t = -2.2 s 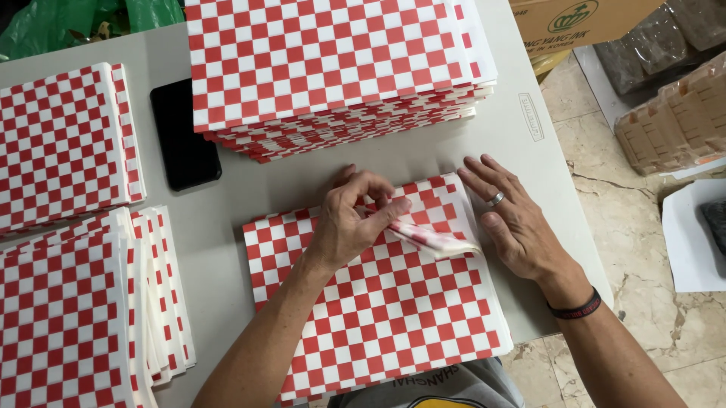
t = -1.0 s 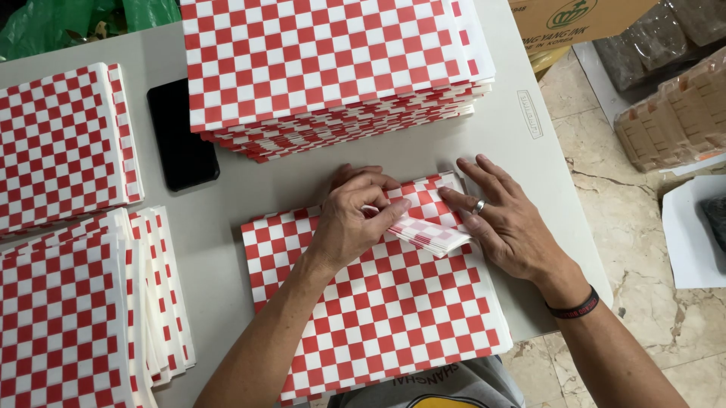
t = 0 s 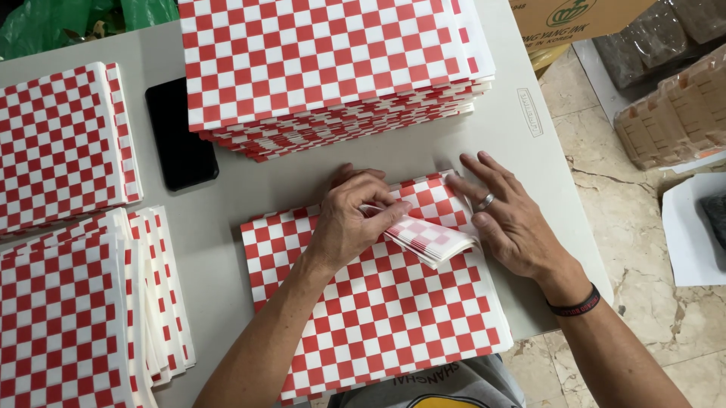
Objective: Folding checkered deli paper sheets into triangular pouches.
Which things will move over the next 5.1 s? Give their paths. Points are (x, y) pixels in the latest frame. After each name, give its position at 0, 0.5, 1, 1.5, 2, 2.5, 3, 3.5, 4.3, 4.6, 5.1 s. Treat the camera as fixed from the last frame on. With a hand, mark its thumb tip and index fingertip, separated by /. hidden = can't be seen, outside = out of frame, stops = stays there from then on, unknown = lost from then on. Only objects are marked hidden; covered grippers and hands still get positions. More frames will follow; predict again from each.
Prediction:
bunch of red-and-white checkered deli paper sheets: (429, 241) (428, 232) (426, 240) (429, 238) (429, 237) (428, 245) (430, 234) (428, 247) (349, 269) (400, 249) (406, 236)
left hand: (408, 211)/(393, 209) (406, 205)/(387, 216) (407, 197)/(386, 219) (406, 209)/(396, 203) (409, 203)/(389, 217) (402, 197)/(385, 221) (411, 204)/(388, 217) (411, 202)/(385, 219) (307, 231)/(311, 248) (373, 206)/(357, 216) (377, 204)/(359, 218)
right hand: (472, 214)/(446, 176) (466, 215)/(441, 187) (474, 214)/(445, 183) (477, 217)/(452, 169) (465, 220)/(442, 186) (478, 212)/(449, 181) (479, 215)/(447, 178) (471, 215)/(445, 185) (386, 226)/(355, 194) (447, 201)/(418, 170) (442, 213)/(416, 185)

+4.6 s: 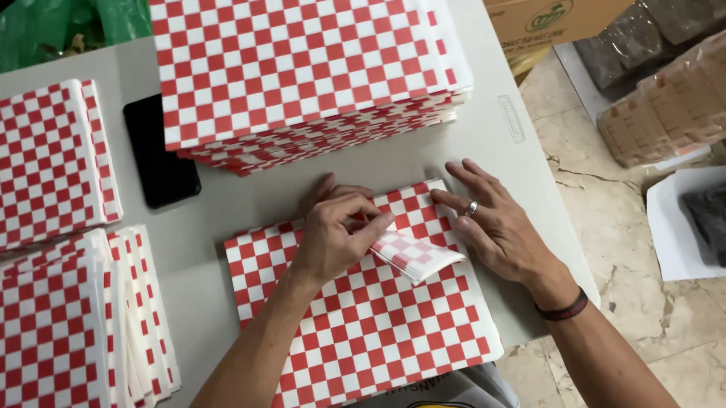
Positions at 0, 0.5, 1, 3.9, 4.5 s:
bunch of red-and-white checkered deli paper sheets: (415, 257) (417, 251) (420, 252) (395, 262) (400, 269)
left hand: (394, 218)/(378, 226) (392, 220)/(374, 231) (399, 219)/(383, 233) (376, 233)/(368, 241) (380, 241)/(367, 215)
right hand: (457, 219)/(431, 192) (451, 231)/(428, 206) (454, 234)/(431, 210) (461, 407)/outside (457, 227)/(448, 199)

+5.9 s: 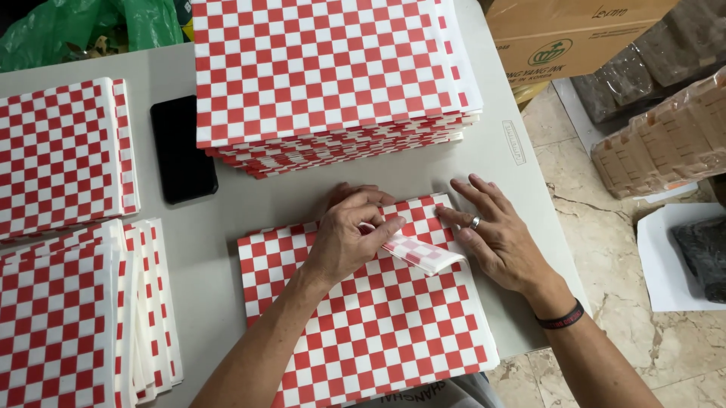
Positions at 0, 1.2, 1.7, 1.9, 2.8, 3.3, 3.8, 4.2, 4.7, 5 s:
bunch of red-and-white checkered deli paper sheets: (422, 254) (422, 256) (424, 250) (421, 251) (419, 259) (412, 275) (418, 262) (422, 252) (417, 263) (422, 248)
left hand: (401, 224)/(385, 237) (402, 228)/(394, 223) (403, 221)/(387, 236) (402, 221)/(385, 236) (395, 229)/(395, 223) (376, 218)/(375, 248) (396, 230)/(395, 209) (386, 219)/(377, 234) (394, 230)/(394, 207) (390, 221)/(380, 234)
right hand: (459, 230)/(438, 208) (480, 223)/(454, 185) (457, 236)/(434, 210) (462, 237)/(436, 201) (470, 227)/(447, 191) (462, 231)/(438, 204) (472, 241)/(444, 194) (463, 234)/(439, 205) (478, 237)/(452, 188) (465, 234)/(440, 205)

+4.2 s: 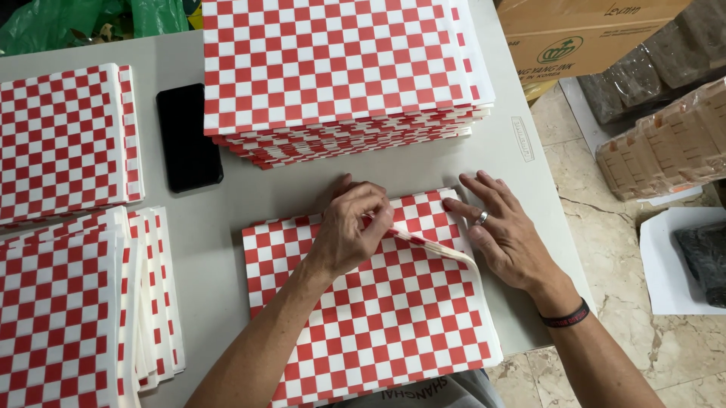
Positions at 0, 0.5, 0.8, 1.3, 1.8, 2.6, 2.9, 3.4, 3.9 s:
bunch of red-and-white checkered deli paper sheets: (429, 246) (424, 257) (430, 242) (425, 258) (424, 260) (426, 250) (424, 264) (424, 258) (424, 258)
left hand: (393, 212)/(384, 227) (401, 223)/(402, 200) (397, 214)/(387, 227) (402, 224)/(402, 198) (400, 219)/(410, 196) (394, 218)/(402, 212) (407, 218)/(392, 234) (408, 229)/(405, 204) (399, 226)/(402, 218)
right hand: (471, 229)/(447, 199) (487, 232)/(461, 182) (473, 229)/(447, 199) (486, 230)/(461, 182) (483, 223)/(459, 183) (478, 223)/(457, 183) (467, 228)/(446, 199) (488, 228)/(465, 179) (484, 226)/(462, 180)

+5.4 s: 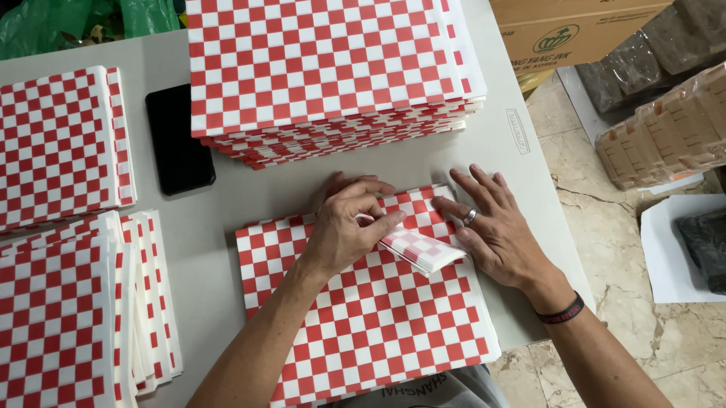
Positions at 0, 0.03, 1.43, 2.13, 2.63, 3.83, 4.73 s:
bunch of red-and-white checkered deli paper sheets: (421, 249) (421, 249) (416, 264) (420, 255) (420, 255) (420, 255) (421, 248)
left hand: (400, 218)/(382, 227) (400, 219)/(382, 226) (401, 212)/(379, 232) (405, 217)/(392, 221) (405, 224)/(394, 215) (403, 211)/(381, 230) (399, 218)/(381, 227)
right hand: (457, 232)/(436, 202) (455, 234)/(435, 203) (459, 226)/(436, 197) (464, 222)/(440, 195) (470, 226)/(446, 185) (461, 222)/(441, 191) (458, 232)/(434, 203)

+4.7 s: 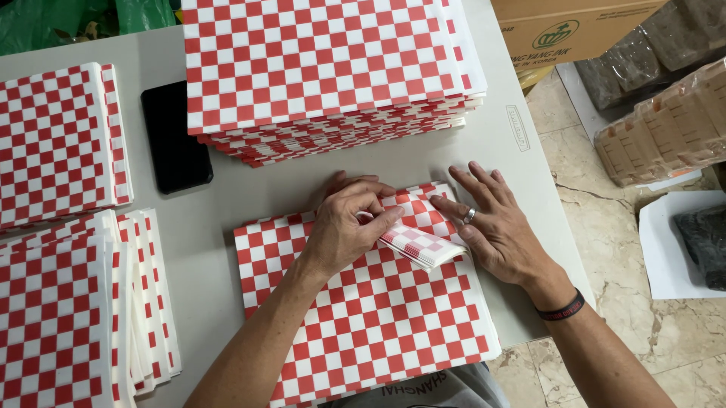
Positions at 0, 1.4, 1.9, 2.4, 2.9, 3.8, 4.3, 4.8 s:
left hand: (398, 215)/(380, 225) (404, 207)/(382, 226) (399, 214)/(379, 224) (399, 208)/(382, 228) (402, 216)/(380, 226) (402, 209)/(381, 228) (406, 213)/(392, 203) (399, 216)/(381, 222)
right hand: (458, 229)/(434, 200) (461, 220)/(438, 192) (457, 229)/(433, 195) (462, 221)/(441, 191) (468, 221)/(445, 181) (461, 221)/(437, 193) (469, 219)/(445, 184) (456, 227)/(433, 197)

